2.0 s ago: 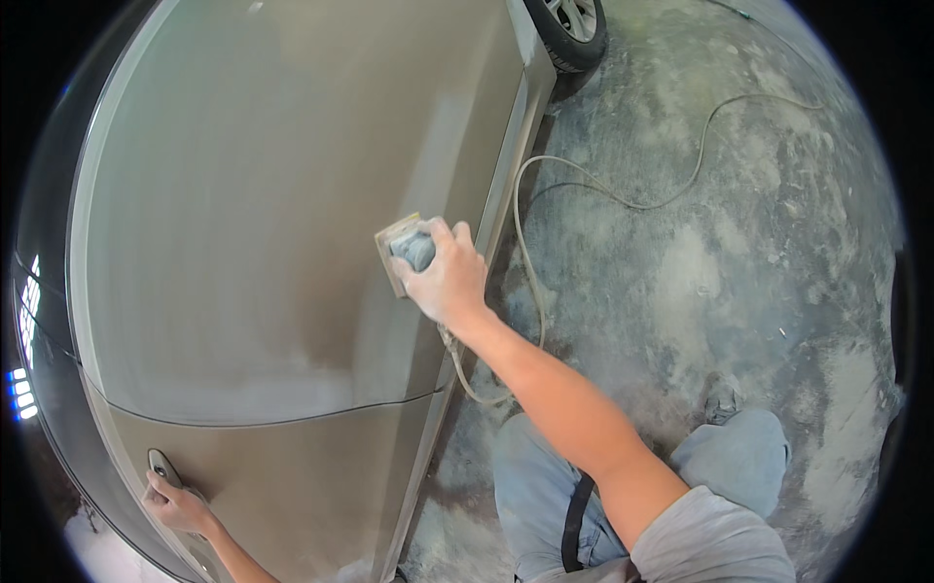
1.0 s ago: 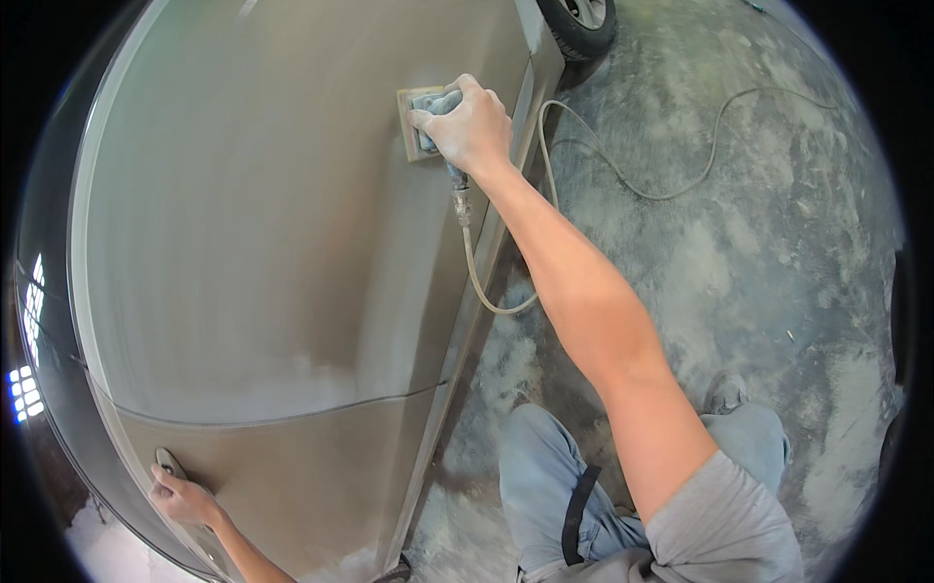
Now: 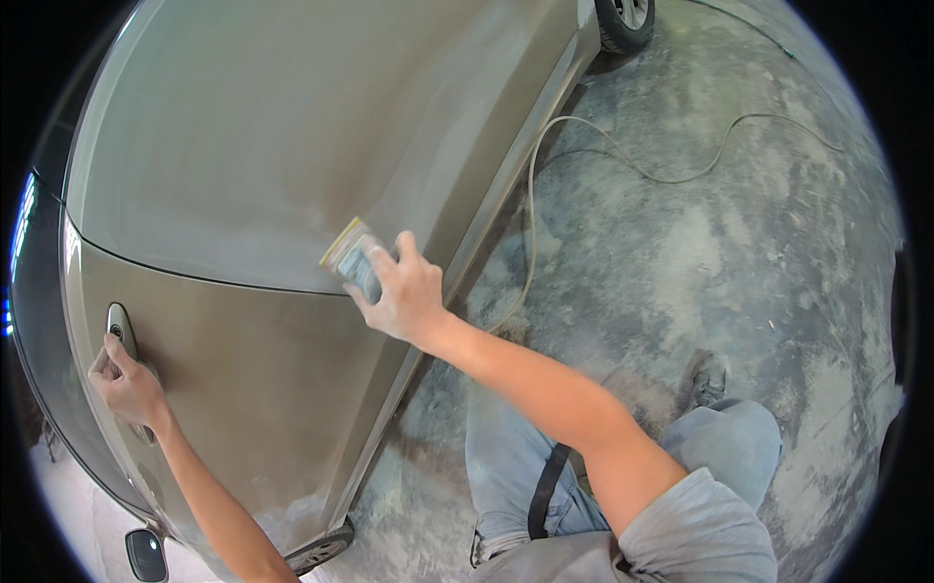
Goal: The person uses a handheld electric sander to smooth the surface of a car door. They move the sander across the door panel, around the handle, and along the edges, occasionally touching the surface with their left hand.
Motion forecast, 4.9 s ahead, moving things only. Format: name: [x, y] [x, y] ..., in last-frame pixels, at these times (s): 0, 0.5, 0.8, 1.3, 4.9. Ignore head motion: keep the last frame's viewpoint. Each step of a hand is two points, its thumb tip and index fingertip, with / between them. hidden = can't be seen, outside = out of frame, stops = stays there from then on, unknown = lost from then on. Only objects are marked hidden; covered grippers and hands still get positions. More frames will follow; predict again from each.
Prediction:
handheld sander with yellow rectangular pad: [358, 262] [396, 116] [435, 51] [485, 11] [325, 203]
left hand: [108, 333]/[111, 349] [105, 343]/[112, 359] [101, 351]/[110, 375] [102, 380]/[113, 414] unknown
right hand: [353, 289]/[365, 246] [383, 139]/[414, 97] [421, 70]/[455, 34] [474, 32]/outside [349, 222]/[309, 188]

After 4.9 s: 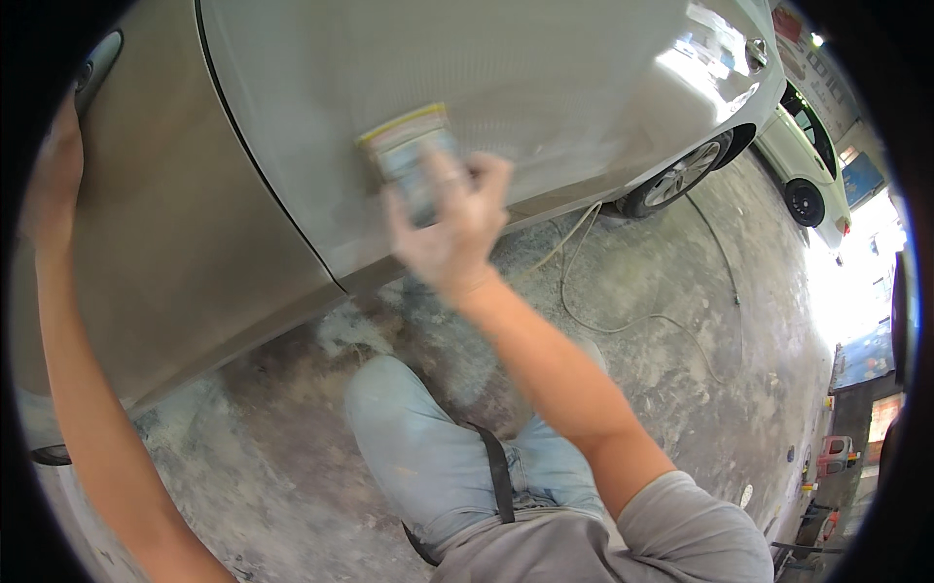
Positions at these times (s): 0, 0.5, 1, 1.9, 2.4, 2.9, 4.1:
handheld sander with yellow rectangular pad: [413, 163] [496, 115] [357, 220] outside outside outside [758, 15]
right hand: [406, 193]/[426, 144] [468, 132]/[510, 81] [343, 242]/[341, 208] [643, 5]/[676, 1] outside outside [759, 21]/[762, 16]

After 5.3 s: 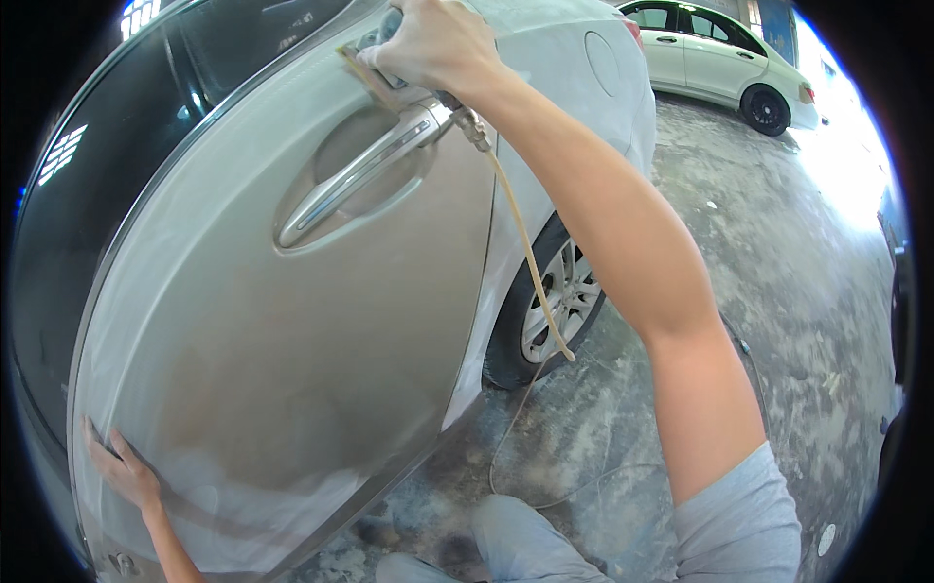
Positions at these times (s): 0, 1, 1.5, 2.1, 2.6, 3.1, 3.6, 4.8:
handheld sander with yellow rectangular pad: [382, 55] [506, 79] [501, 89] [503, 126] [502, 156] [492, 149] [473, 167] [466, 208]
right hand: [385, 45]/[416, 40] [488, 74]/[523, 60] [482, 81]/[514, 65] [489, 129]/[523, 111] [488, 159]/[522, 136] [480, 152]/[514, 127] [463, 177]/[491, 142] [459, 230]/[480, 188]

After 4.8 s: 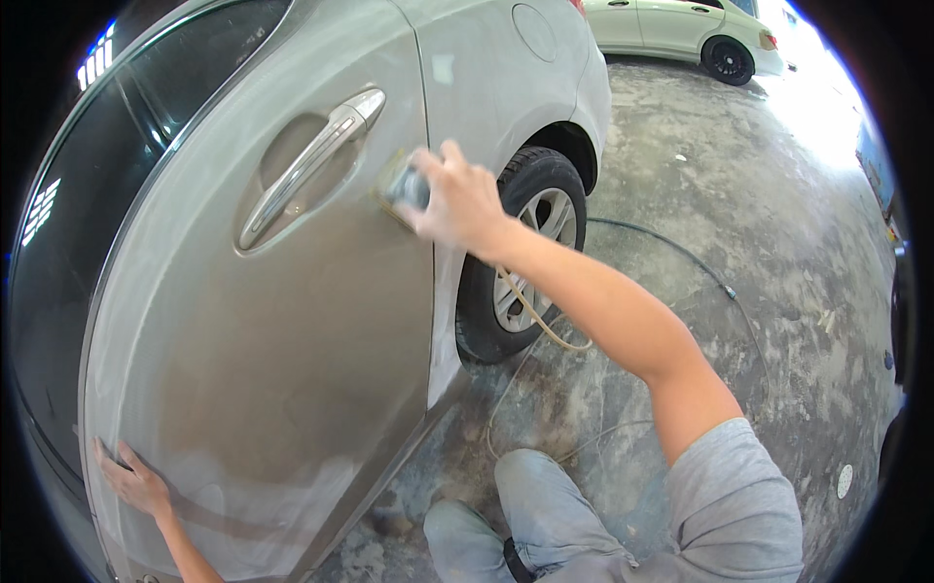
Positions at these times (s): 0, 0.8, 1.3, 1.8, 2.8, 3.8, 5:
handheld sander with yellow rectangular pad: [406, 189] [430, 170] [416, 168] [365, 209] [273, 293] [170, 300] [135, 425]
right hand: [403, 210]/[416, 168] [423, 182]/[446, 151] [403, 178]/[433, 147] [359, 223]/[382, 184] [282, 318]/[273, 270] [178, 315]/[177, 272] [154, 434]/[136, 413]

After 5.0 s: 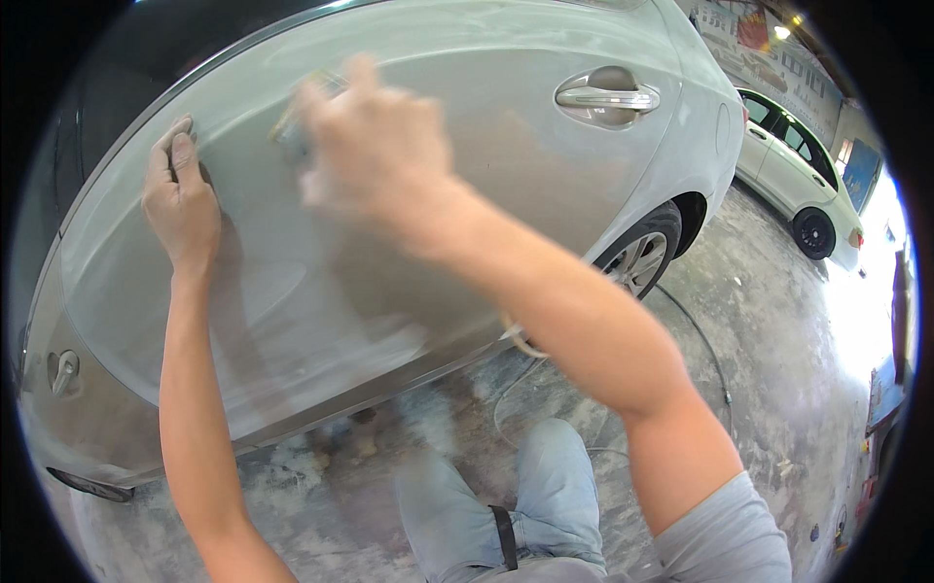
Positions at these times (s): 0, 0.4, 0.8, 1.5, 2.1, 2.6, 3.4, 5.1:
handheld sander with yellow rectangular pad: [304, 124] [417, 87] [236, 162] [442, 111] [581, 172] [549, 156] [608, 173] [582, 184]
left hand: [190, 131]/[189, 118] [112, 257]/[85, 244] [131, 233]/[98, 214] [122, 234]/[94, 217] [120, 236]/[93, 220] [111, 241]/[88, 227] [114, 240]/[87, 227] unknown
right hand: [316, 152]/[324, 113] [409, 104]/[438, 65] [247, 228]/[235, 191] [446, 137]/[469, 100] [566, 172]/[601, 161] [537, 174]/[568, 150] [596, 169]/[626, 159] [566, 188]/[603, 169]

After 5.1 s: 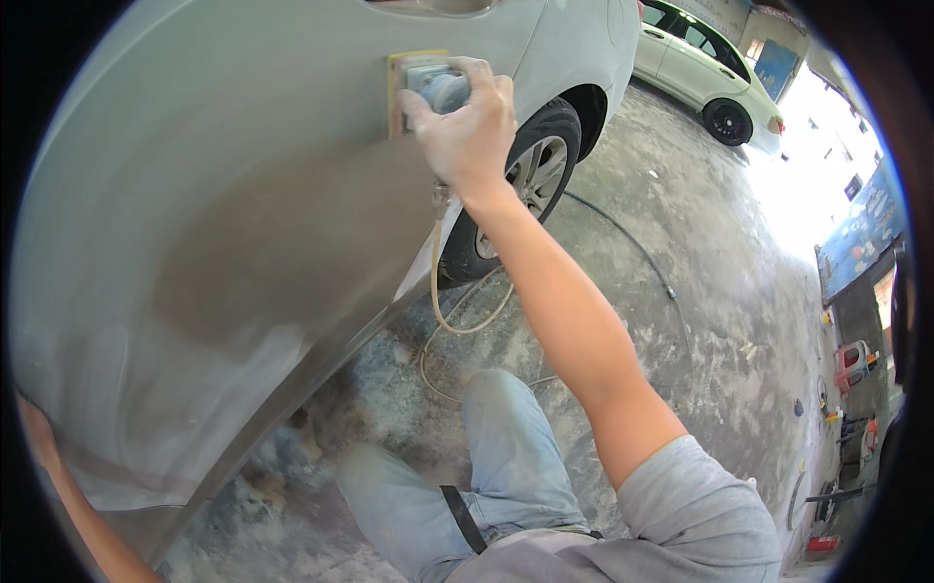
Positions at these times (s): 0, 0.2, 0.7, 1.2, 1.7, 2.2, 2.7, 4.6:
handheld sander with yellow rectangular pad: [429, 92] [484, 97] [441, 115] [121, 304] [231, 186] [453, 129] [459, 136] [277, 240]
right hand: [408, 102]/[454, 66] [462, 97]/[505, 81] [417, 115]/[466, 91] [149, 349]/[107, 306] [236, 226]/[233, 155] [436, 136]/[476, 104] [443, 145]/[484, 115] [269, 281]/[285, 223]

